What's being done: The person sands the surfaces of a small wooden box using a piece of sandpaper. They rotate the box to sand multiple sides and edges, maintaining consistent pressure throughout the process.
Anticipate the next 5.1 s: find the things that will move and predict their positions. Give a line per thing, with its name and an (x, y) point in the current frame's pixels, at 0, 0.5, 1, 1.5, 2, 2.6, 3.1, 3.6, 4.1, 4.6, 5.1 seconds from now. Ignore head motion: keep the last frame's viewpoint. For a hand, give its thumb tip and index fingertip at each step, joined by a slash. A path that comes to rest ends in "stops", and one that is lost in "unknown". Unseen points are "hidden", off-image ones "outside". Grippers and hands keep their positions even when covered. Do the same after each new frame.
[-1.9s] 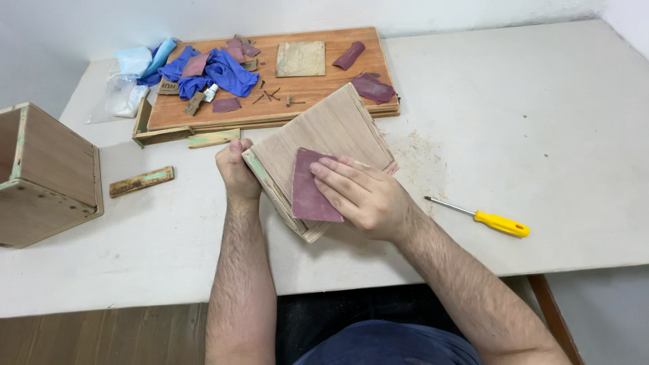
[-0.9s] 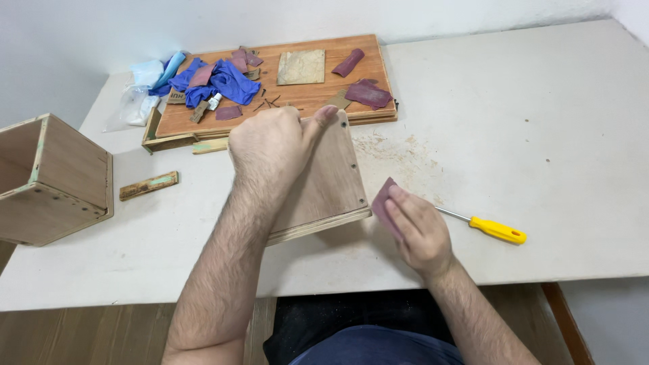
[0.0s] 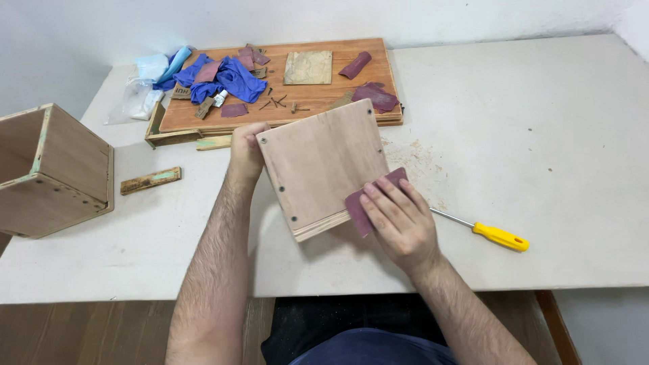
small plywood box: (323, 167) (337, 174) (335, 170) (331, 173) (344, 172) (343, 171) (346, 175) (346, 175) (343, 177) (342, 175) (340, 172)
maroon sandpaper sheet: (374, 200) (406, 199) (408, 185) (403, 184) (312, 221) (313, 213) (299, 151) (300, 142) (334, 126) (335, 131) (344, 130)
left hand: (252, 134)/(269, 147) (366, 125)/(314, 148) (335, 120)/(320, 126) (250, 135)/(284, 136) (261, 138)/(289, 139) (261, 142)/(288, 144) (258, 135)/(290, 144) (261, 130)/(294, 142) (258, 131)/(287, 145) stops
right hand: (363, 211)/(357, 198) (393, 202)/(401, 181) (394, 187)/(406, 171) (397, 183)/(399, 169) (297, 246)/(291, 225) (299, 235)/(284, 229) (284, 178)/(269, 160) (283, 168)/(273, 149) (317, 144)/(308, 125) (319, 152)/(309, 131) (330, 151)/(320, 131)

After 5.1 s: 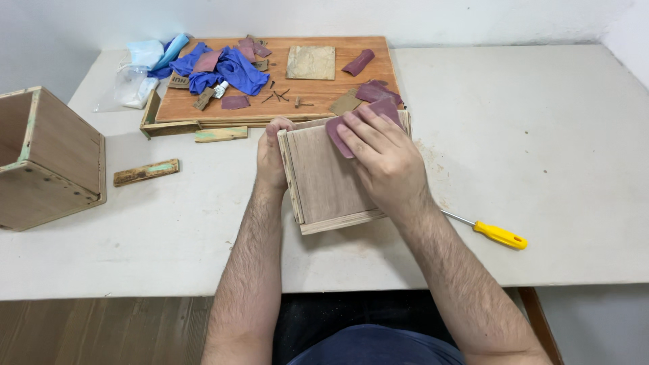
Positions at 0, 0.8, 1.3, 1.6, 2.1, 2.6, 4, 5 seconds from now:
maroon sandpaper sheet: (361, 127) (393, 123) (394, 135) (371, 145) (357, 154) (315, 159) (331, 202) (330, 223)
right hand: (346, 147)/(337, 127) (374, 142)/(369, 118) (375, 153)/(370, 130) (360, 166)/(347, 148) (341, 177)/(331, 162) (295, 187)/(283, 169) (321, 228)/(312, 217) (322, 250)/(307, 238)

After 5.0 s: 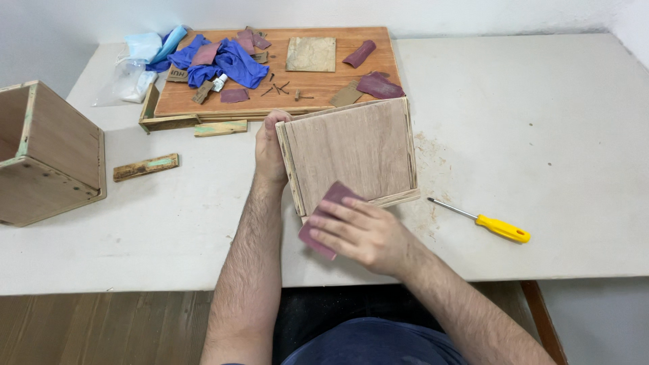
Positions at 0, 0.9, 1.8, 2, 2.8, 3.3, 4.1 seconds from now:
small plywood box: (348, 160) (348, 160) (345, 162) (345, 162) (326, 129) stops
maroon sandpaper sheet: (332, 219) (387, 170) (383, 209) (391, 209) (398, 175) (376, 141) (390, 132)
left hand: (262, 117)/(290, 127) (262, 116)/(290, 125) (260, 117)/(286, 128) (259, 118)/(287, 129) (244, 118)/(270, 125) (240, 117)/(265, 126) (241, 120)/(264, 125)
right hand: (323, 246)/(308, 234) (370, 192)/(367, 169) (373, 231)/(361, 219) (374, 230)/(369, 218) (393, 189)/(390, 166) (357, 166)/(362, 137) (378, 154)/(375, 127)

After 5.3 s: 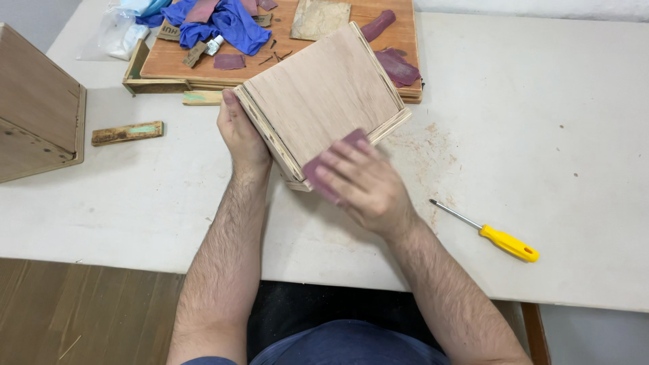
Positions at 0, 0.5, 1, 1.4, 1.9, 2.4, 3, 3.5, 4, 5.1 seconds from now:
small plywood box: (321, 106) (320, 106) (320, 109) (320, 104) (325, 110) (330, 117) (333, 121) (337, 122) (340, 131) (342, 141)
maroon sandpaper sheet: (338, 165) (390, 123) (386, 128) (321, 178) (325, 176) (318, 188) (342, 162) (316, 189) (324, 182) (355, 151)
left hand: (221, 89)/(249, 100) (219, 92)/(246, 102) (220, 88)/(250, 101) (222, 90)/(249, 103) (226, 96)/(255, 107) (233, 101)/(264, 110) (233, 101)/(266, 111) (240, 107)/(269, 116) (251, 116)/(278, 119) (276, 144)/(285, 130)
right hand: (327, 206)/(312, 173) (377, 144)/(373, 116) (370, 151)/(367, 122) (314, 223)/(298, 190) (316, 218)/(302, 185) (312, 230)/(294, 200) (328, 197)/(319, 168) (309, 225)/(297, 194) (314, 225)/(301, 191) (339, 184)/(333, 154)

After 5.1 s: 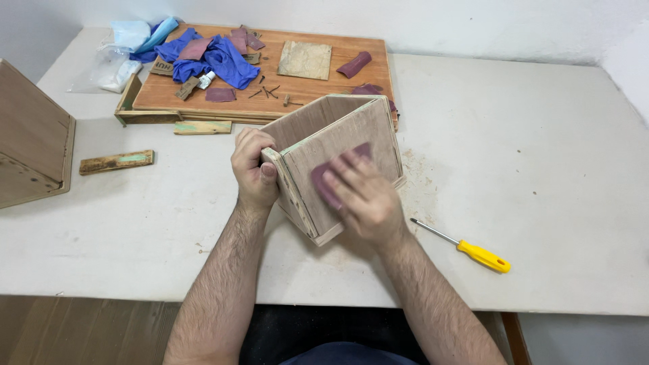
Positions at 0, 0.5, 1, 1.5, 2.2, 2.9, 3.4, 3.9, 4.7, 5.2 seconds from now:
small plywood box: (330, 165) (330, 168) (329, 160) (330, 162) (330, 160) (329, 154) (326, 151) (329, 165) (324, 149) (325, 151)
maroon sandpaper sheet: (342, 174) (341, 155) (343, 138) (374, 106) (307, 144) (362, 109) (368, 109) (373, 95) (290, 167) (315, 138)
left hand: (270, 169)/(276, 156) (260, 161)/(277, 159) (259, 154)/(274, 154) (260, 160)/(277, 156) (257, 156)/(274, 155) (245, 145)/(267, 148) (242, 144)/(264, 148) (270, 168)/(279, 163) (244, 144)/(263, 146) (247, 146)/(266, 149)
right hand: (328, 205)/(322, 178) (329, 182)/(321, 155) (333, 163)/(325, 136) (359, 124)/(357, 96) (299, 174)/(289, 144) (346, 129)/(343, 103) (350, 125)/(350, 98) (367, 111)/(368, 86) (278, 205)/(266, 178) (306, 171)/(296, 144)

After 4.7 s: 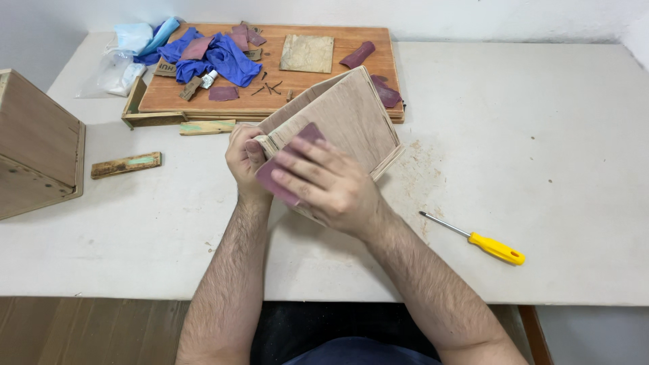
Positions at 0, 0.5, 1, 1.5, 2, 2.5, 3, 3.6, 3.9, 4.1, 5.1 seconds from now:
small plywood box: (328, 144) (328, 146) (330, 146) (331, 150) (331, 152) (330, 157) (329, 149) (327, 146) stops
maroon sandpaper sheet: (292, 163) (317, 133) (336, 119) (366, 103) (370, 99) (373, 101) (337, 128) (298, 167) (316, 176) (365, 133) (332, 166)
left hand: (246, 142)/(267, 143) (249, 144)/(270, 146) (251, 145)/(271, 147) (259, 153)/(275, 150) (262, 154)/(276, 151) (268, 161)/(280, 157) (253, 148)/(272, 148) (248, 146)/(267, 146) stops
right hand: (282, 203)/(269, 176) (310, 167)/(297, 140) (326, 147)/(317, 120) (349, 124)/(345, 96) (359, 118)/(357, 91) (359, 123)/(358, 93) (321, 161)/(317, 130) (292, 207)/(277, 179) (311, 203)/(301, 176) (351, 157)/(347, 130) (321, 189)/(318, 161)

